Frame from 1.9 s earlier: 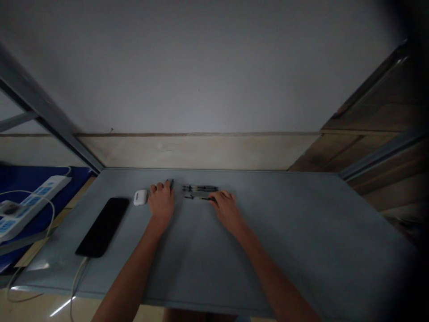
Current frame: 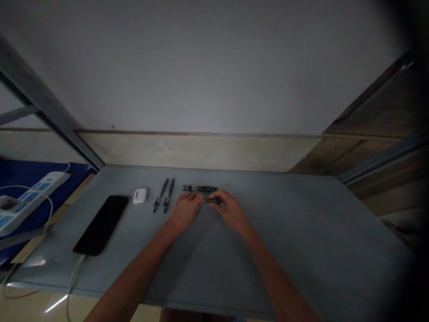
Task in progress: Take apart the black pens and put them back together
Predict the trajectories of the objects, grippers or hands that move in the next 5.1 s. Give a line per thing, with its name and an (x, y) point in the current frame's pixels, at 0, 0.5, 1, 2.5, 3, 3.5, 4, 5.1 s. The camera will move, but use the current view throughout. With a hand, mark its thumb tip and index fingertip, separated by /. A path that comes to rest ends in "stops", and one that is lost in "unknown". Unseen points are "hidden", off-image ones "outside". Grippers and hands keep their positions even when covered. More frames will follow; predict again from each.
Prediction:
black retractable pen: (204, 199) (205, 201) (207, 201) (194, 197) (195, 200) (198, 203) (191, 196) (185, 195)
black pen grip section: (214, 201) (216, 202) (221, 202) (233, 190) (229, 191) (226, 188) stops
thin pen ink refill: hidden hidden hidden (203, 193) (206, 195) (209, 200) (211, 194) (208, 194)
left hand: (204, 202)/(203, 201) (206, 205)/(204, 201) (207, 203)/(205, 203) (198, 196)/(199, 200) (203, 197)/(198, 202) (206, 202)/(200, 207) (199, 193)/(194, 203) (195, 189)/(193, 199)
right hand: (210, 202)/(209, 198) (209, 204)/(208, 199) (213, 202)/(207, 200) (232, 189)/(230, 186) (235, 185)/(232, 185) (217, 194)/(218, 207) (221, 193)/(219, 197) (220, 194)/(218, 199)

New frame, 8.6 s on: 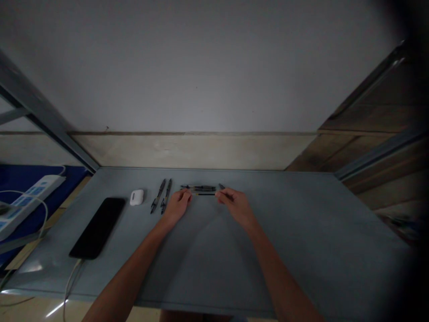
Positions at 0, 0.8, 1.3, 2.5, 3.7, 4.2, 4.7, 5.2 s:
black retractable pen: (182, 197) (183, 197) (184, 197) (194, 204) (199, 201) (202, 203) stops
black pen grip section: (222, 187) (222, 187) (222, 187) (222, 187) (211, 195) (212, 200) (213, 204) (212, 204)
left hand: (190, 191)/(189, 201) (191, 191)/(190, 202) (191, 192)/(190, 202) (203, 202)/(203, 203) (201, 201)/(200, 202) (205, 206)/(203, 200) stops
right hand: (218, 193)/(217, 198) (217, 193)/(216, 195) (218, 193)/(217, 197) (217, 194)/(216, 192) (218, 192)/(215, 191) (209, 198)/(208, 205) (209, 199)/(212, 210) (210, 200)/(214, 211)

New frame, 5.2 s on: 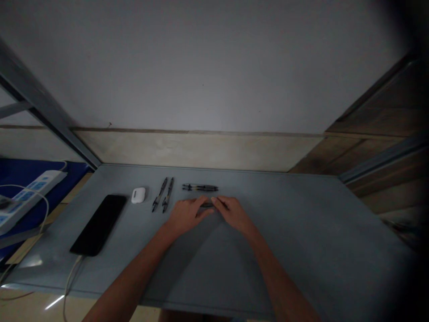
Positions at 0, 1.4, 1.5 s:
right hand: (213, 200)/(217, 212) (214, 195)/(221, 211) (224, 188)/(220, 207)

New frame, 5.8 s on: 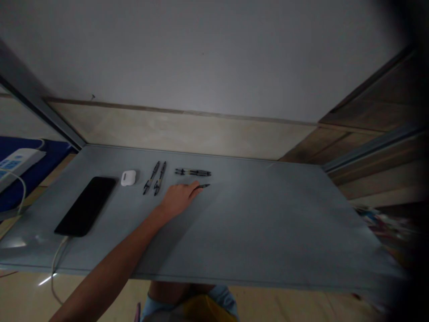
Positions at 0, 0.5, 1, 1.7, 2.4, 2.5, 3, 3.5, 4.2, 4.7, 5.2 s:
black retractable pen: (193, 188) (194, 188) (187, 175) (194, 178) (213, 183) (212, 185) (223, 183) stops
black pen grip section: (204, 186) (204, 186) (183, 184) (181, 168) (198, 188) (197, 190) (210, 189) stops
left hand: (202, 190)/(198, 188) (202, 190)/(199, 189) (193, 175)/(193, 174) (188, 168)/(191, 173) (206, 188)/(201, 199) (206, 188)/(202, 199) (201, 183)/(196, 194) (198, 183)/(192, 192) stops

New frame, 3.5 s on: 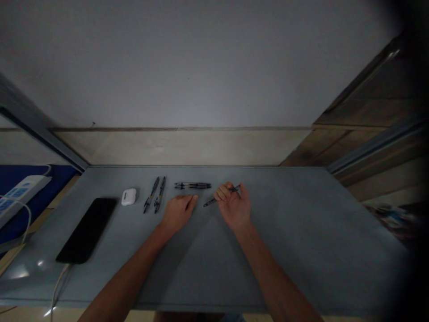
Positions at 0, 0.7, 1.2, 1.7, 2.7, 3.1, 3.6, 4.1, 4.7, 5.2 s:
right hand: (241, 181)/(233, 188) (244, 181)/(237, 188) (243, 181)/(237, 188) (240, 181)/(235, 189) (245, 180)/(239, 194) (245, 181)/(241, 194) (247, 180)/(240, 192) (243, 182)/(239, 192) (243, 181)/(238, 192) (240, 181)/(235, 191)

